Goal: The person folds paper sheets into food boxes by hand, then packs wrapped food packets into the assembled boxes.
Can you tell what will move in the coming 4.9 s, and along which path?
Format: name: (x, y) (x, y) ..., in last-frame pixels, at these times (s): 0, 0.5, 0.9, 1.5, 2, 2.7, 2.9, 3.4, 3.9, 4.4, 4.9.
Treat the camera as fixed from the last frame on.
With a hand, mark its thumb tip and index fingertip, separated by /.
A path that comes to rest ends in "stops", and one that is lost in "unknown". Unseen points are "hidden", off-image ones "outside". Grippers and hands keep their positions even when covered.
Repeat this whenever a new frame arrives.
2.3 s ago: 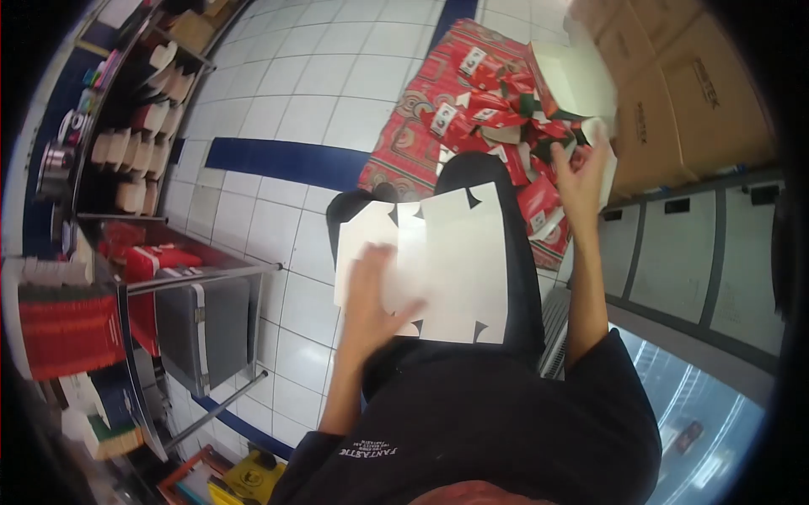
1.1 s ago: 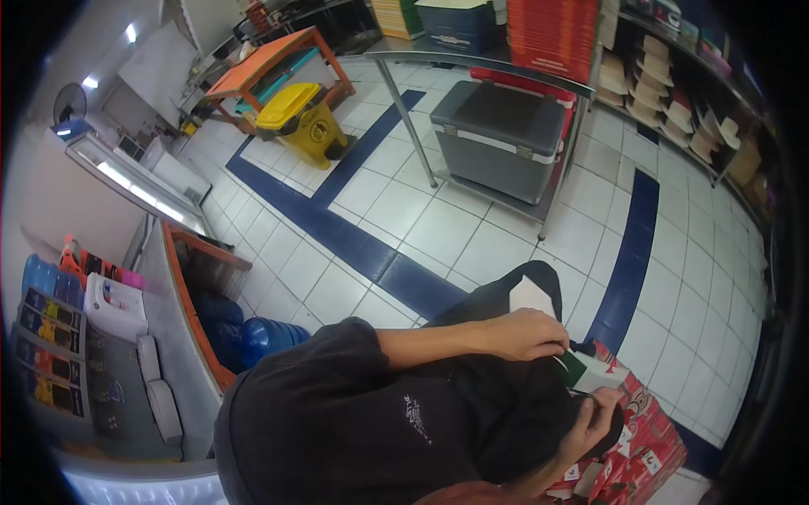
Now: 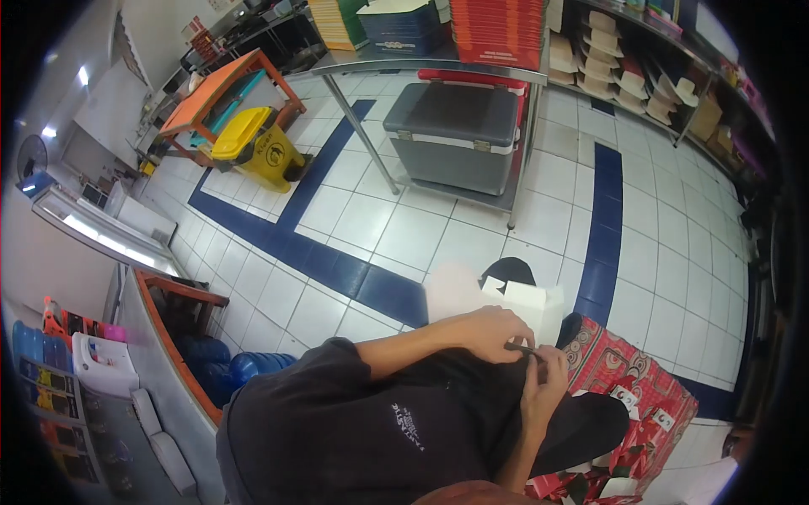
red and green paper food box with white inside: (499, 303) (532, 289) (522, 294) (531, 292) (533, 269) (552, 315) (538, 303) (516, 318) (528, 325) (539, 309) (572, 307)
left hand: (519, 354)/(524, 348) (565, 341)/(567, 327) (565, 342)/(573, 334) (570, 352)/(576, 344) (575, 338)/(579, 297) (544, 378)/(576, 336) (570, 343)/(570, 304) (559, 335)/(564, 315) (555, 344)/(561, 325) (560, 342)/(566, 326) (577, 350)/(585, 336)
right hand: (534, 359)/(537, 350) (543, 351)/(566, 340) (546, 359)/(555, 351) (556, 359)/(564, 355) (533, 359)/(574, 338) (567, 364)/(598, 358) (549, 364)/(568, 350) (565, 370)/(573, 365) (560, 366)/(574, 359) (574, 357)/(586, 347) (563, 359)/(590, 348)

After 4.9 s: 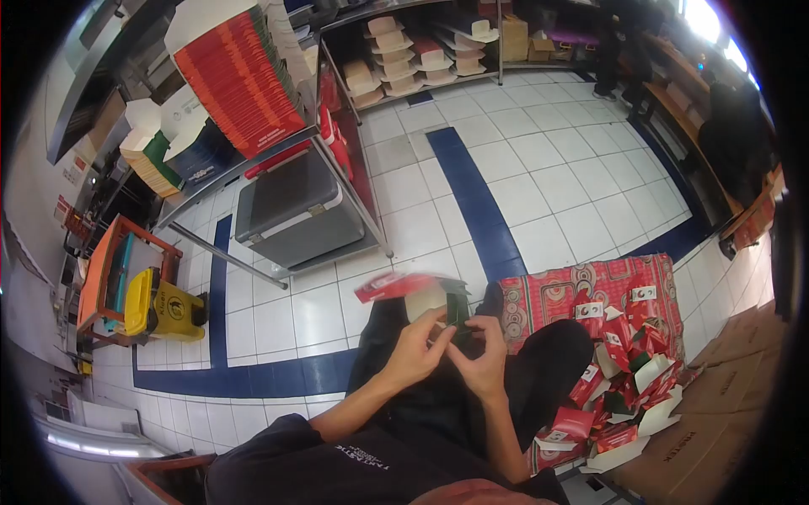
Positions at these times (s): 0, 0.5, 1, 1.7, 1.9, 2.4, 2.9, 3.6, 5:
red and green paper food box with white inside: (423, 300) (449, 331) (452, 325) (428, 319) (429, 321) (381, 306) (364, 327) (361, 323) (359, 336)
left hand: (452, 330)/(454, 314) (450, 354)/(447, 345) (437, 325)/(435, 319) (414, 364)/(406, 323) (413, 379)/(406, 337) (389, 353)/(393, 346) (404, 360)/(398, 347) (414, 362)/(401, 343) (406, 338)/(404, 331)
right hand: (450, 344)/(468, 319) (479, 341)/(475, 326) (465, 344)/(467, 326) (446, 338)/(449, 325) (442, 342)/(447, 328) (426, 324)/(437, 295) (401, 346)/(396, 332) (406, 343)/(394, 334) (410, 341)/(415, 331)

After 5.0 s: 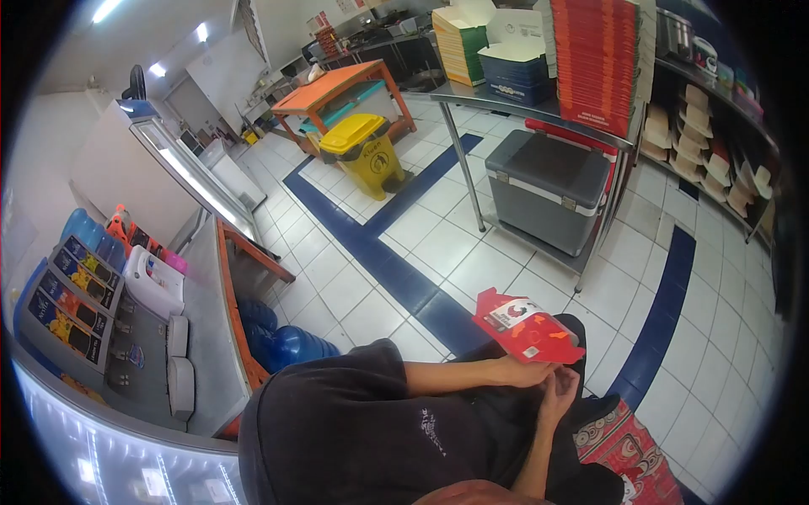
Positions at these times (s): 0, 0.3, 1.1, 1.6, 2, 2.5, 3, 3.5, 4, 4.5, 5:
red and green paper food box with white inside: (528, 331) (546, 328) (550, 328) (546, 331) (539, 335) (535, 343) (527, 344) (579, 344) (605, 338) outside outside
left hand: (556, 369)/(558, 362) (548, 360)/(560, 350) (559, 366)/(557, 362) (563, 367)/(570, 357) (560, 369)/(569, 357) (567, 376)/(573, 366) (575, 367)/(578, 356) (578, 342)/(588, 294) (581, 321)/(582, 300) (557, 361)/(566, 331) (557, 341)/(568, 324)
right hand: (553, 373)/(561, 370) (548, 376)/(557, 370) (561, 372)/(566, 361) (564, 374)/(572, 366) (554, 376)/(560, 365) (557, 379)/(557, 371) (535, 386)/(559, 362) (607, 382)/(612, 374) (642, 404)/(651, 409) outside outside

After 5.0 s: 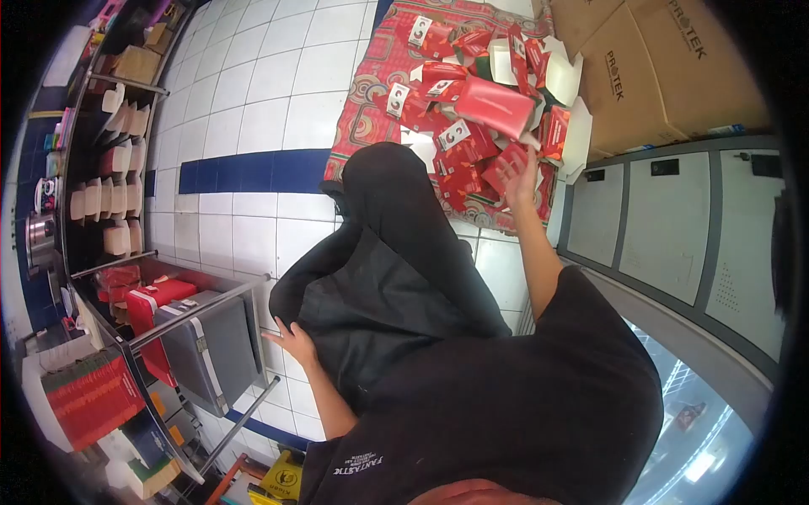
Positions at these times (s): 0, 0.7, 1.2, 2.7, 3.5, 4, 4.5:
red and green paper food box with white inside: (508, 174) (508, 174) (508, 174) (508, 174) (508, 174) (508, 174) (514, 143)
left hand: (289, 325)/(272, 320) (293, 325)/(275, 317) (287, 324)/(268, 313) (406, 139)/(399, 135) (397, 116)/(371, 100) (395, 122)/(365, 107) (390, 126)/(364, 105)
right hand: (533, 149)/(523, 149) (506, 203)/(503, 208) (458, 270)/(461, 259) (497, 144)/(495, 147) (451, 247)/(461, 235) (431, 302)/(452, 293) (515, 153)/(528, 148)

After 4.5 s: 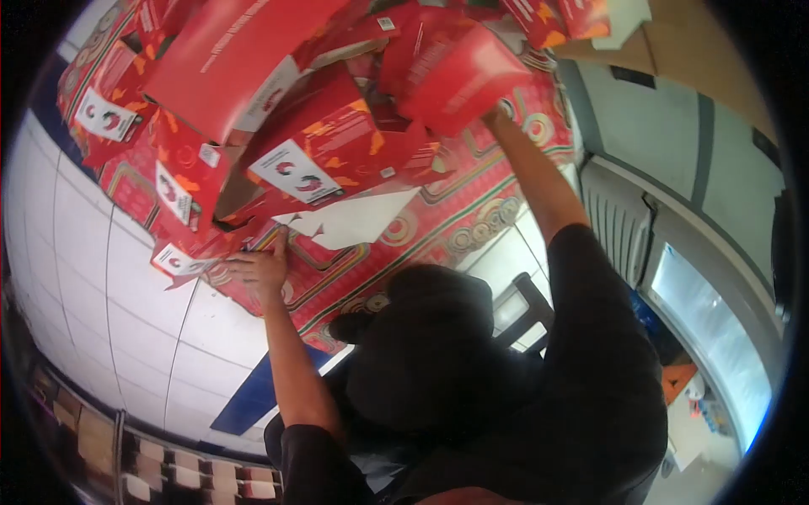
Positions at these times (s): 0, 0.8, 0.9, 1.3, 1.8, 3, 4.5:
red and green paper food box with white inside: (461, 76) (430, 48) (427, 45) (420, 29) (406, 58) (394, 92) outside
left hand: (283, 233)/(228, 256) (250, 278)/(232, 266) (228, 321)/(204, 307) (373, 434)/(351, 439) (435, 395)/(408, 400) (480, 408)/(455, 418) (395, 324)/(356, 323)
right hand: (464, 79)/(474, 56) (431, 79)/(425, 53) (429, 83)/(419, 57) (424, 87)/(406, 63) (418, 103)/(400, 85) (354, 186)/(327, 130) (343, 27)/(314, 26)

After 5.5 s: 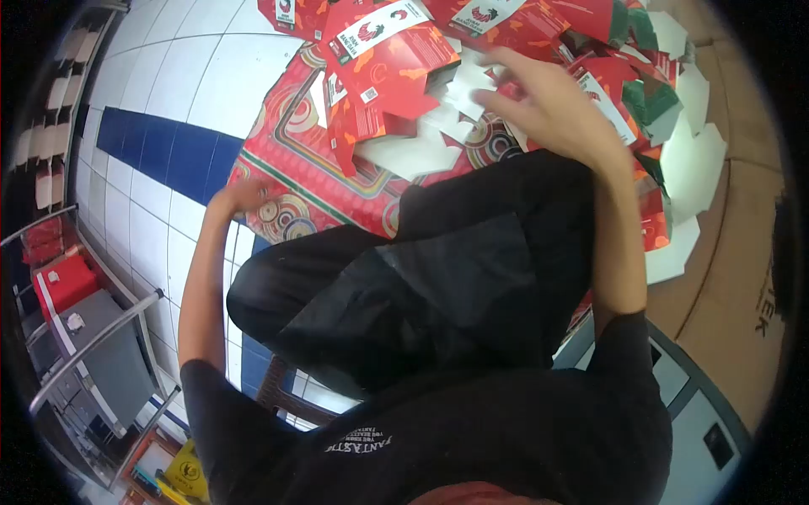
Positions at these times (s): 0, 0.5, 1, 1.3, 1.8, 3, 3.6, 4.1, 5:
red and green paper food box with white inside: (358, 120) (392, 116) (594, 230) (718, 164) (642, 111) (210, 151) (272, 154) (304, 190) (311, 191)
red and green paper food box with white inside: (386, 48) (394, 49) (629, 80) hidden (741, 181) (633, 117) stops
red and green paper food box with white inside: (493, 20) (493, 20) (493, 20) (493, 20) (493, 20) (410, 56) (383, 42) (322, 96) (332, 117)
left hand: (280, 207)/(274, 177) (374, 142)/(357, 98) (486, 189)/(528, 132) (662, 146)/(719, 118) (594, 165)/(564, 48) (201, 165)/(183, 151) (267, 193)/(220, 148) (322, 192)/(196, 146) (360, 198)/(238, 125)
right hand: (482, 93)/(494, 79) (406, 95)/(406, 99) (610, 175)/(608, 148) (752, 214)/(751, 187) (743, 226)/(726, 179) (365, 24)/(364, 35) (426, 140)/(413, 97) (380, 183)/(350, 154) (361, 152)/(345, 146)

